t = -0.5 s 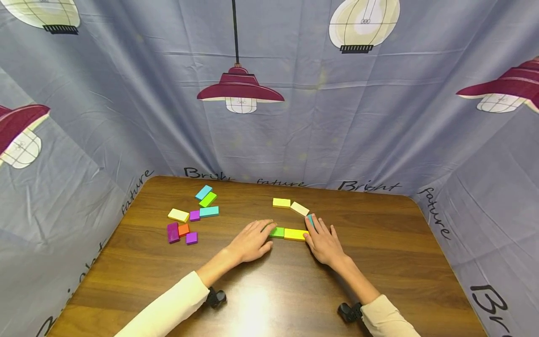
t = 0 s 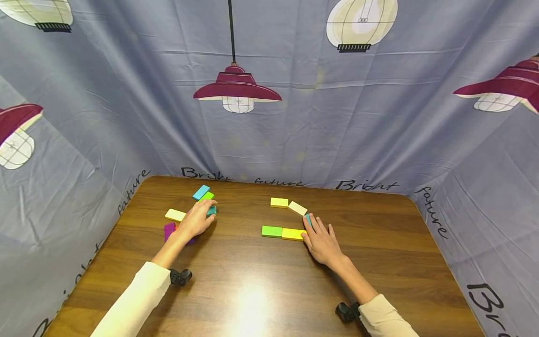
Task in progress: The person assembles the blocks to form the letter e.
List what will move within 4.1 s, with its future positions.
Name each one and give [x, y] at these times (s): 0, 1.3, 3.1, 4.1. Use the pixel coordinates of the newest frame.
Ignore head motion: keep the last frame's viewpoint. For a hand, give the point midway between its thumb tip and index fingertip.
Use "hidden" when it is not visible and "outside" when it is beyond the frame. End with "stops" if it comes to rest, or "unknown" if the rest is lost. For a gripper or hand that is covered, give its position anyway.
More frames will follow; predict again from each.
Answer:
teal rectangular block: [210, 211] [243, 207] [262, 204] [261, 203]
left hand: [220, 210] [249, 208] [269, 203] [249, 193]

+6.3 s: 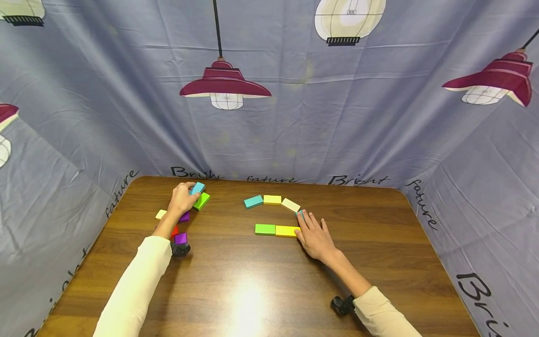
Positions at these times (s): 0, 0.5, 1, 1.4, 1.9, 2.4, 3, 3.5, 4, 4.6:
light blue rectangular block: [197, 189] [229, 206] [241, 215] stops
small purple square block: [181, 239] [181, 239] [181, 239] [181, 239] [181, 239] [181, 239] [181, 239] [181, 239] [199, 224] [241, 218]
left hand: [200, 189] [235, 205] [246, 215] [247, 215] [247, 215] [238, 215] [184, 238] [184, 242] [202, 226] [246, 219]

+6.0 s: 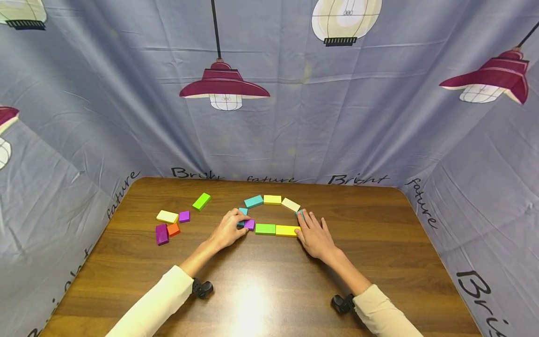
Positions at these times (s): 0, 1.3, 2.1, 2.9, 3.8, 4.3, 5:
lime green rectangular block: [201, 201] [201, 201] [203, 202] [216, 218] [232, 238] [235, 239] [238, 238]
left hand: [254, 225] [206, 199] [209, 200] [222, 215] [239, 236] stops

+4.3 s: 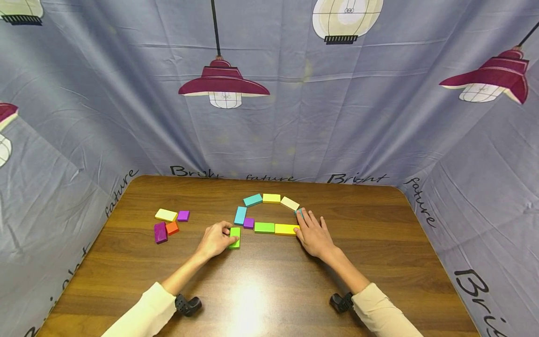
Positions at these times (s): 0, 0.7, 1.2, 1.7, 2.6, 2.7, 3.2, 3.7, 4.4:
left hand: [239, 234] [241, 234] [243, 235] [244, 235] [245, 234] [245, 234] [245, 233] [235, 229] [163, 229]

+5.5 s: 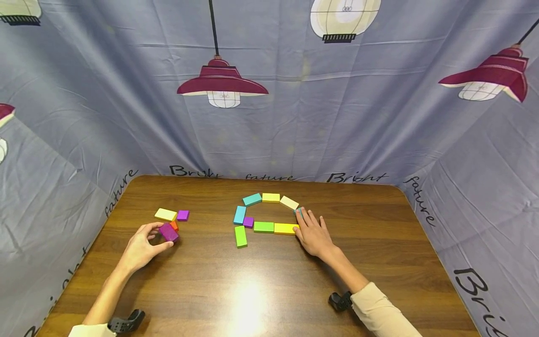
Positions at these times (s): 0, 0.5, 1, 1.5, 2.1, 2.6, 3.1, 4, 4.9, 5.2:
dark magenta rectangular block: [168, 232] [216, 247] [240, 259] [246, 256] [251, 256] stops
left hand: [172, 235] [219, 250] [244, 262] [250, 260] [254, 259] [255, 258] [255, 258] [235, 244] [166, 217] [166, 214]

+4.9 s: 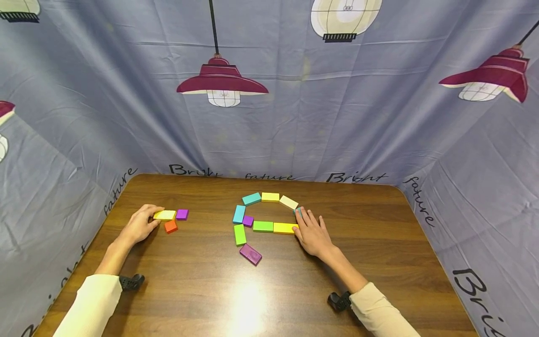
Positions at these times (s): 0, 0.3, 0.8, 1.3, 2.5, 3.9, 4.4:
pale yellow rectangular block: [164, 214] [164, 211] [211, 218] [257, 242] [273, 260] [272, 264] [272, 264]
left hand: [165, 216] [165, 213] [210, 222] [257, 245] [273, 263] [266, 257] [191, 223]

